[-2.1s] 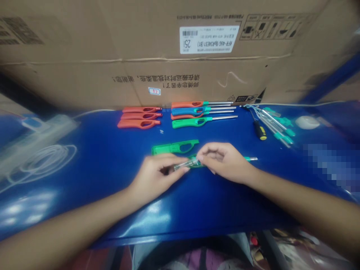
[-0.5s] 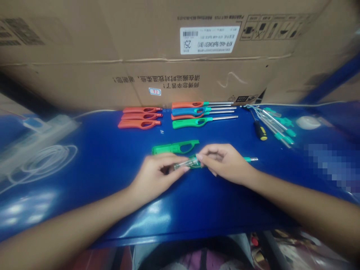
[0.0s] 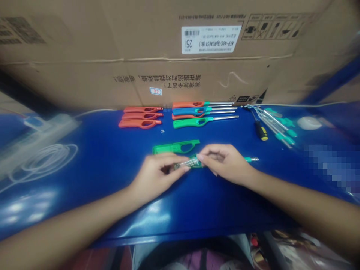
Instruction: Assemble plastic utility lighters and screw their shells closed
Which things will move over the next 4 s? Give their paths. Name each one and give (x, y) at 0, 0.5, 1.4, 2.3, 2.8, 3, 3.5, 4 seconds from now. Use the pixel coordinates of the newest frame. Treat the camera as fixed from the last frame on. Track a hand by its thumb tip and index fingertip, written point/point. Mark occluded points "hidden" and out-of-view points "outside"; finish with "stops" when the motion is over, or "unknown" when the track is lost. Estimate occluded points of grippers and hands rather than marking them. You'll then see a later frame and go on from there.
green lighter body with metal nozzle: (198, 164) (196, 164) (194, 165) (191, 165) stops
left hand: (188, 169)/(191, 162) (179, 170)/(184, 165) (176, 169)/(180, 166) (176, 168)/(180, 169) (175, 170)/(177, 170) (175, 169)/(177, 170) (179, 168)/(181, 169) (178, 168)/(180, 170)
right hand: (196, 157)/(201, 163) (200, 151)/(199, 155) (200, 173)/(187, 162) (201, 174)/(186, 166) (200, 177)/(185, 167) (200, 178)/(185, 167) (200, 171)/(186, 165) (203, 170)/(187, 165)

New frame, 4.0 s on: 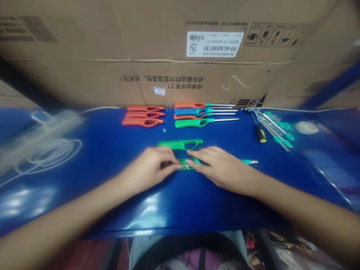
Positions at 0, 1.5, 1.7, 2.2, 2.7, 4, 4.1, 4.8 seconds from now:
green lighter body with metal nozzle: (190, 165) (192, 161) (192, 160) (195, 159) stops
left hand: (179, 166)/(181, 167) (178, 165)/(182, 164) (180, 167)/(187, 162) (185, 175)/(197, 164) (184, 174)/(195, 163) (182, 169)/(196, 165) stops
right hand: (203, 168)/(187, 163) (202, 163)/(193, 155) (200, 160)/(194, 155) (203, 159)/(192, 155) (201, 160)/(194, 156) (205, 160)/(195, 156) (205, 161)/(195, 155) (201, 160)/(197, 161)

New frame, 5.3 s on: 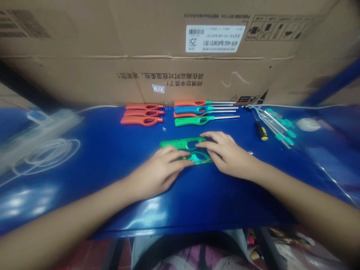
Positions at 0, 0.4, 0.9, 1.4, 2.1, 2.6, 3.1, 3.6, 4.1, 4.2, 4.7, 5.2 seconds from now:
green plastic shell half: (182, 143) (187, 144) (193, 138) (190, 156) (190, 156) (188, 158) (188, 159) (188, 156) (189, 154) (188, 153) (189, 157) (189, 163)
left hand: (182, 168)/(196, 164) (182, 168)/(194, 165) (178, 155)/(186, 141) (182, 167)/(186, 154) (178, 165)/(185, 153) (176, 167)/(182, 157) (175, 167)/(181, 157) (175, 166)/(180, 157) (179, 164)/(180, 159) (179, 162)/(181, 155) (184, 168)/(184, 157) (186, 175)/(185, 165)
right hand: (210, 151)/(196, 147) (206, 152)/(202, 151) (208, 140)/(211, 140) (207, 150)/(202, 143) (204, 150)/(200, 147) (199, 165)/(195, 153) (199, 165)/(195, 155) (203, 161)/(197, 155) (204, 157)/(204, 155) (204, 155)/(203, 154) (202, 161)/(200, 156) (199, 168)/(198, 163)

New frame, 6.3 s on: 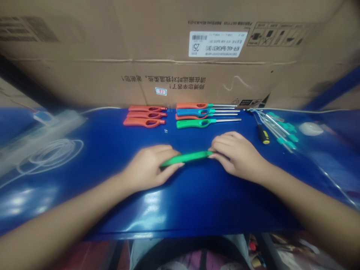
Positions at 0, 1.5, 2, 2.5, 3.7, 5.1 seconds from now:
green lighter body with metal nozzle: (194, 157) (191, 158) (191, 166) (191, 165) (195, 159) (198, 158)
green plastic shell half: (188, 156) (184, 157) (184, 165) (184, 163) (189, 158) (191, 157)
black and yellow screwdriver: (262, 133) (262, 133) (262, 133) (262, 133) (262, 133) (260, 122)
left hand: (181, 165)/(181, 160) (185, 165)/(177, 170) (184, 175)/(181, 175) (186, 171)/(179, 175) (183, 164)/(185, 159) (177, 165)/(183, 155)
right hand: (210, 153)/(211, 155) (211, 159)/(205, 156) (208, 167)/(206, 167) (210, 168)/(208, 168) (209, 160)/(206, 155) (258, 125)/(256, 122)

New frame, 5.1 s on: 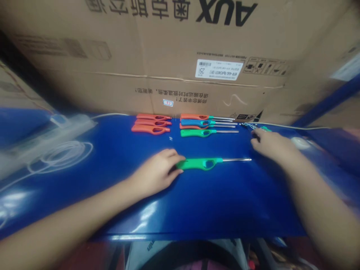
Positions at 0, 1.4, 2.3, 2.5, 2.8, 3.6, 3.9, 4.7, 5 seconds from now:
green lighter body with metal nozzle: (202, 164) (200, 168) (211, 172) stops
green plastic shell half: (196, 163) (196, 166) (209, 171) stops
black and yellow screwdriver: (255, 135) (202, 140) (223, 146) (222, 146) (222, 147) (224, 151) (222, 154) (224, 147) (223, 148)
left hand: (181, 170)/(187, 162) (186, 175)/(191, 165) (193, 172)/(193, 168) (192, 173)/(193, 172) (192, 173)/(195, 174) (197, 187)/(195, 191) (198, 187)/(196, 191) (195, 183)/(203, 168) (195, 184)/(202, 170)
right hand: (254, 138)/(252, 135) (201, 142)/(197, 137) (225, 133)/(221, 145) (225, 133)/(220, 145) (224, 134)/(220, 146) (218, 154)/(224, 134) (216, 174)/(225, 141) (211, 163)/(233, 134) (210, 164)/(231, 135)

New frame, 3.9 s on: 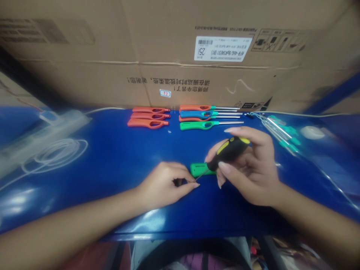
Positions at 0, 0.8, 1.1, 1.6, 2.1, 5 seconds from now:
black and yellow screwdriver: (226, 154) (228, 144) (227, 145) (227, 148) (229, 148) (236, 153)
left hand: (199, 185)/(198, 188) (196, 180)/(204, 164) (196, 180)/(203, 166) (196, 181)/(201, 165) (195, 181)/(196, 174) (196, 176)/(197, 168)
right hand: (218, 172)/(230, 134) (213, 159)/(240, 125) (211, 160)/(237, 126) (212, 163)/(243, 130) (215, 160)/(246, 130) (216, 163)/(234, 135)

